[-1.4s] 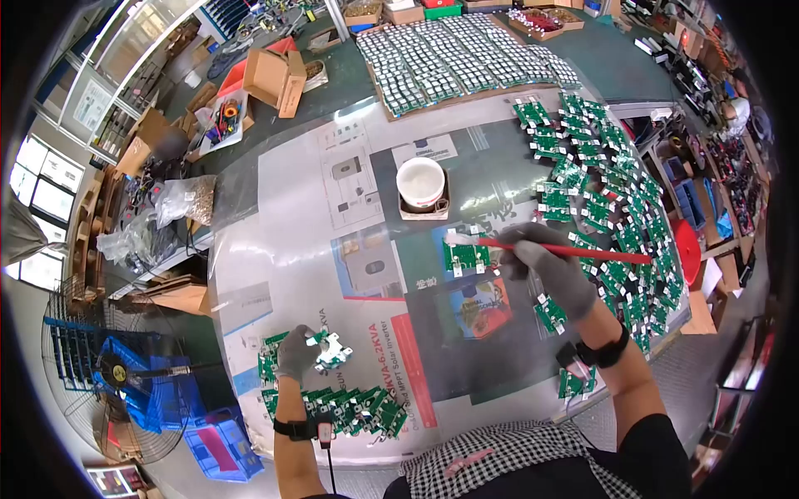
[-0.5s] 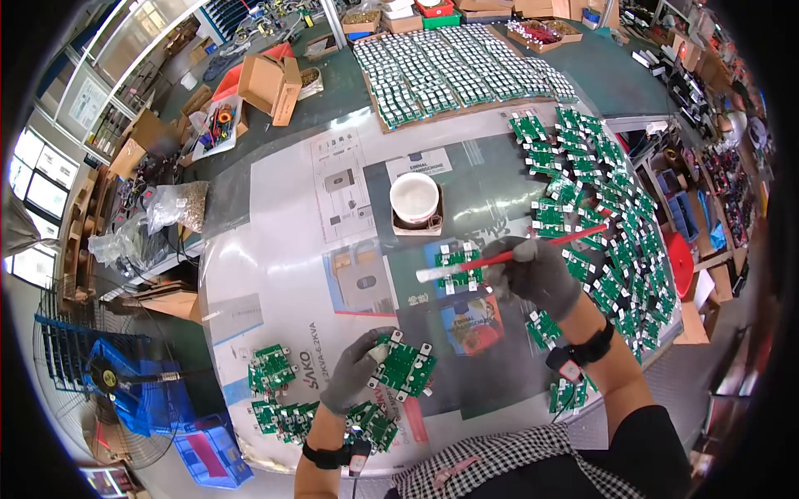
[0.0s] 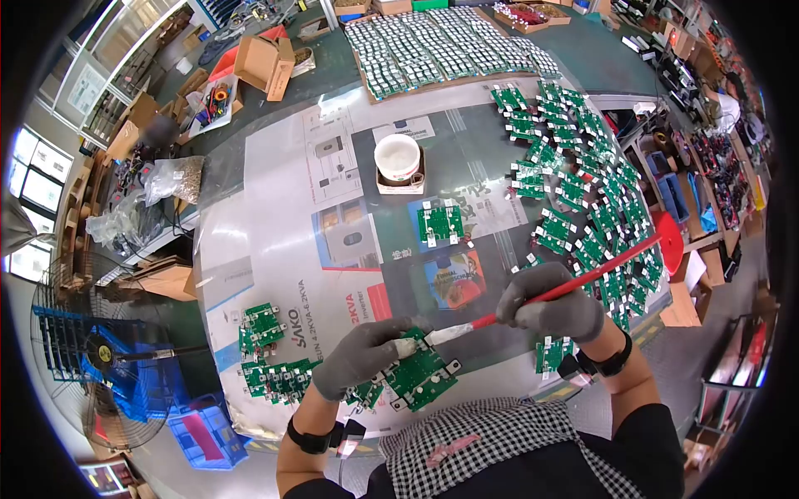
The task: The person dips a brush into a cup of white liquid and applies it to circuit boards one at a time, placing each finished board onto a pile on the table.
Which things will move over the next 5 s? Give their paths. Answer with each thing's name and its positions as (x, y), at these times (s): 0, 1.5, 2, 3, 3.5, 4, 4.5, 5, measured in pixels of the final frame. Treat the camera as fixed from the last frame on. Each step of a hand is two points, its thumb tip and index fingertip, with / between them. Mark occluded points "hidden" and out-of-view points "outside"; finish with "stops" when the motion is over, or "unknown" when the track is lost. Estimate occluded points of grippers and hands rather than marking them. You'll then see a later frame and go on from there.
red-handled brush: (549, 294) (561, 357) (579, 335) (597, 304) (601, 283) (557, 260) (524, 319) (403, 268)
white cup: (397, 157) (397, 157) (397, 157) (397, 157) (397, 157) (387, 173) (344, 263) (344, 263)
small cardboard cup tray: (401, 178) (401, 178) (401, 178) (401, 178) (401, 178) (397, 190) (356, 272) (356, 272)
green circuit board: (418, 373) (418, 292) (421, 299) (435, 265) (476, 137) stops
green circuit board: (261, 326) (261, 326) (261, 326) (261, 326) (261, 326) (261, 326) (262, 324) (278, 322)
left hand: (411, 346)/(424, 330) (400, 319)/(387, 297) (406, 324)/(393, 293) (428, 278)/(424, 258) (455, 191)/(447, 179) (381, 217)/(378, 206) (252, 323)/(234, 321) (264, 322)/(270, 314)
right hand: (519, 318)/(507, 319) (532, 358)/(519, 351) (550, 331)/(540, 327) (573, 302)/(561, 300) (581, 280)/(569, 276) (549, 259)/(535, 259) (516, 319)/(502, 316) (369, 274)/(363, 273)

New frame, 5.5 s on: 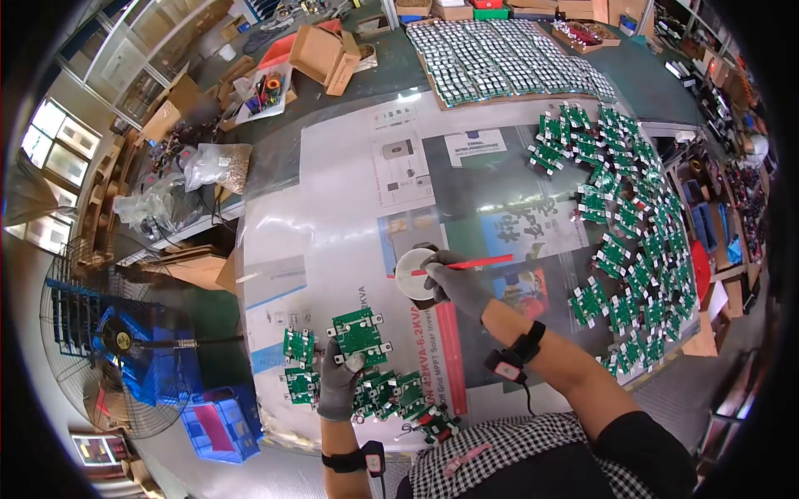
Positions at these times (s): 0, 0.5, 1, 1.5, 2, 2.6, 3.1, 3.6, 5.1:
red-handled brush: (462, 264) (585, 341) (621, 386) (625, 386) (623, 389) (626, 419) (633, 427) (647, 401) (622, 336)
green circuit board: (358, 338) (451, 410) (461, 437) (460, 439) (467, 438) (477, 349) (495, 356) (503, 360) (559, 205)
left hand: (360, 354)/(351, 331) (438, 414)/(451, 380) (458, 437)/(481, 415) (461, 443)/(479, 419) (464, 436)/(481, 416) (474, 372)/(456, 329) (493, 378)/(474, 334) (499, 382)/(479, 337) (417, 387)/(418, 382)
right hand: (430, 269)/(423, 271) (562, 357)/(546, 355) (568, 422)/(556, 423) (572, 414)/(560, 417) (565, 422)/(553, 422) (600, 413)/(583, 410) (603, 422)/(591, 420) (620, 393)/(609, 388) (603, 331)/(593, 329)

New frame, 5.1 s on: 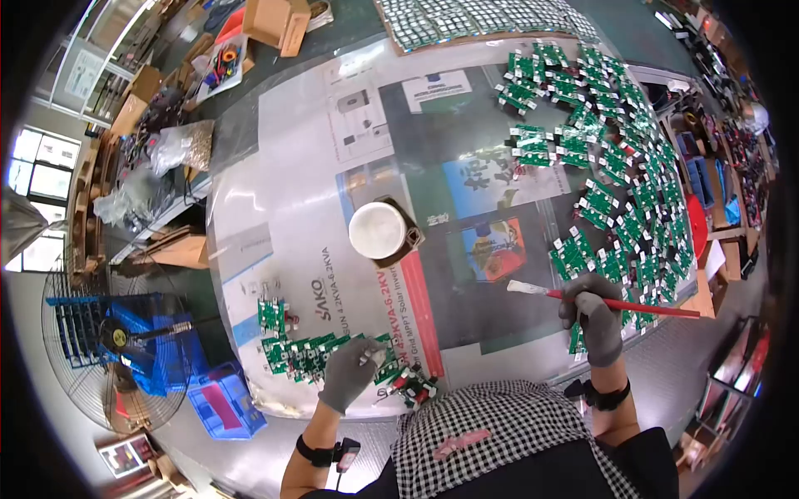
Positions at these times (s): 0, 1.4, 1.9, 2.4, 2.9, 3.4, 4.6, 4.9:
red-handled brush: (604, 303) (441, 212) (559, 317) (605, 374) (614, 378) (624, 356) (599, 442) (612, 429)
green circuit board: (413, 387) (424, 375) (420, 381) (444, 422) (443, 422) (437, 410) (417, 378) (414, 383)
left hand: (381, 353)/(382, 347) (454, 389)/(441, 361) (375, 375)/(421, 338) (412, 423)/(449, 376) (409, 415)/(449, 380) (398, 406)/(425, 369) (434, 425)/(357, 305) (426, 427)/(353, 306)
right hand: (581, 296)/(568, 293) (420, 213)/(412, 218) (546, 323)/(515, 318) (533, 407)/(518, 408) (531, 412)/(516, 413) (551, 401)/(537, 403) (551, 436)/(536, 442) (553, 427)/(537, 426)

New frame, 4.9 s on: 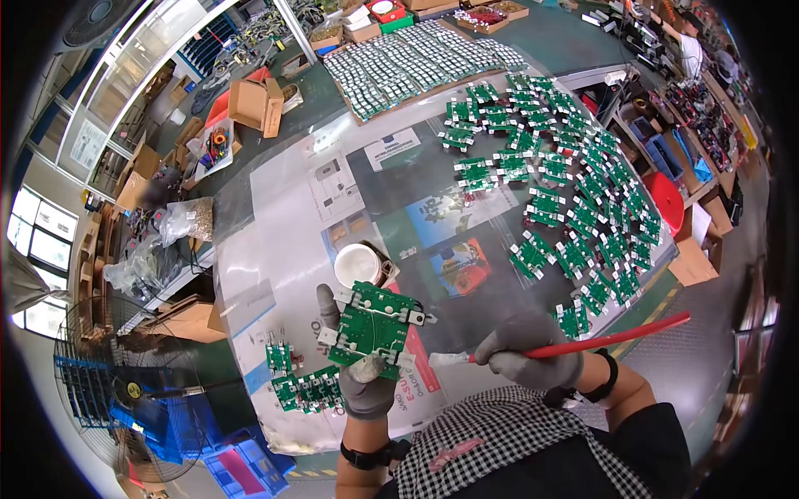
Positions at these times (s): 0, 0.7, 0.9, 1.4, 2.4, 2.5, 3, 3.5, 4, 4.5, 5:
red-handled brush: (562, 349) (565, 314) (596, 293) (588, 274) (384, 240) (384, 239) (496, 274) (527, 307) (552, 323) (558, 324) (568, 347)
green circuit board: (373, 331) (399, 312) (428, 260) (501, 202) stops
green circuit board: (373, 369) (373, 369) (373, 369) (373, 369) (377, 336) (375, 333) (394, 369) (407, 386) (402, 384) (399, 318) (420, 297)
left hand: (385, 361)/(328, 287) (403, 342)/(356, 275) (423, 272)/(422, 248) (480, 258)/(463, 247) (368, 337)/(357, 331) (364, 333)/(355, 323) (383, 341)/(398, 331) (395, 357)/(407, 345) (390, 356)/(403, 346) (381, 337)/(376, 300) (411, 334)/(397, 291)
right hand: (500, 358)/(484, 357) (517, 314)/(503, 313) (560, 290)/(546, 292) (570, 267)/(561, 268) (360, 246)/(357, 251) (365, 241)/(360, 247) (457, 304)/(443, 308) (481, 337)/(468, 339) (499, 358)/(486, 362) (522, 333)/(509, 331) (526, 346)/(512, 343)

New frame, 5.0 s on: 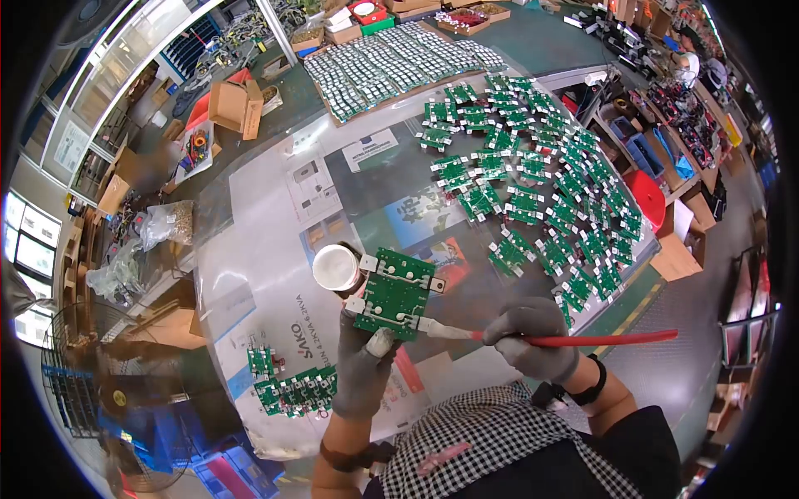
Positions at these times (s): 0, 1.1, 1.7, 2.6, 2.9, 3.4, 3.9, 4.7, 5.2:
red-handled brush: (549, 341) (589, 323) (574, 286) (352, 253) (370, 237) (466, 276) (523, 325) (560, 332) (563, 376)
green circuit board: (396, 294) (436, 282) (511, 306) stops
green circuit board: hidden hidden (327, 376) (332, 335) (320, 327) (342, 377) (382, 416) (382, 385) (424, 312)
left hand: (388, 331)/(374, 290) (408, 319)/(393, 281) (487, 316)/(481, 298) (347, 356)/(339, 339) (327, 342)/(330, 326) (362, 363)/(378, 346) (387, 385)/(400, 366) (368, 365)/(372, 340) (403, 332)/(379, 309)
right hand: (506, 341)/(491, 339) (547, 311)/(538, 307) (553, 279)/(542, 275) (330, 258)/(330, 260) (356, 237)/(350, 246) (445, 302)/(432, 306) (466, 363)/(452, 365) (516, 353)/(500, 357) (516, 367)/(505, 367)

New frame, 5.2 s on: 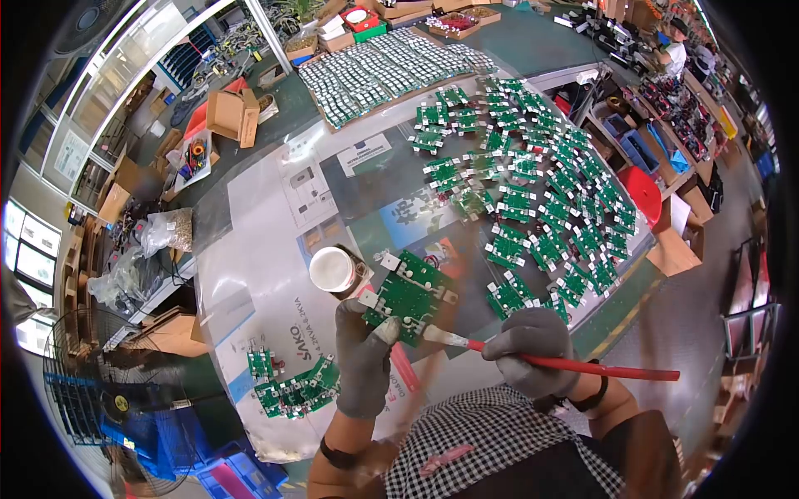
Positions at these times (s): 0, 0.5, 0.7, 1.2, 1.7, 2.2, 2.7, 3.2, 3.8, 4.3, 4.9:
red-handled brush: (552, 363) (554, 357) (571, 339) (570, 333) (579, 306) (440, 242) (348, 257) (409, 251) (503, 315) (523, 342) (519, 330)
green circuit board: (407, 297) (415, 298) (416, 303) (432, 301) (521, 338) (500, 337) (500, 337) (500, 337) hidden hidden hidden
green circuit board: hidden hidden hidden hidden (344, 370) (321, 366) (312, 325) (281, 310) (330, 382) (334, 394) (338, 385)
left hand: (393, 325)/(371, 303) (389, 324)/(373, 305) (393, 327)/(371, 307) (396, 326)/(384, 307) (507, 345)/(501, 326) (324, 368)/(314, 361) (330, 352)/(321, 348) (334, 338)/(344, 325) (379, 372)/(390, 360) (371, 371)/(382, 355) (372, 365)/(382, 350)
right hand: (505, 356)/(493, 355) (510, 354)/(499, 351) (533, 328)/(519, 326) (532, 326)/(521, 324) (551, 301)/(534, 296) (404, 250)/(397, 251) (324, 264)/(326, 266) (393, 262)/(378, 272) (457, 350)/(444, 352) (476, 374)/(463, 377) (474, 359)/(462, 364)

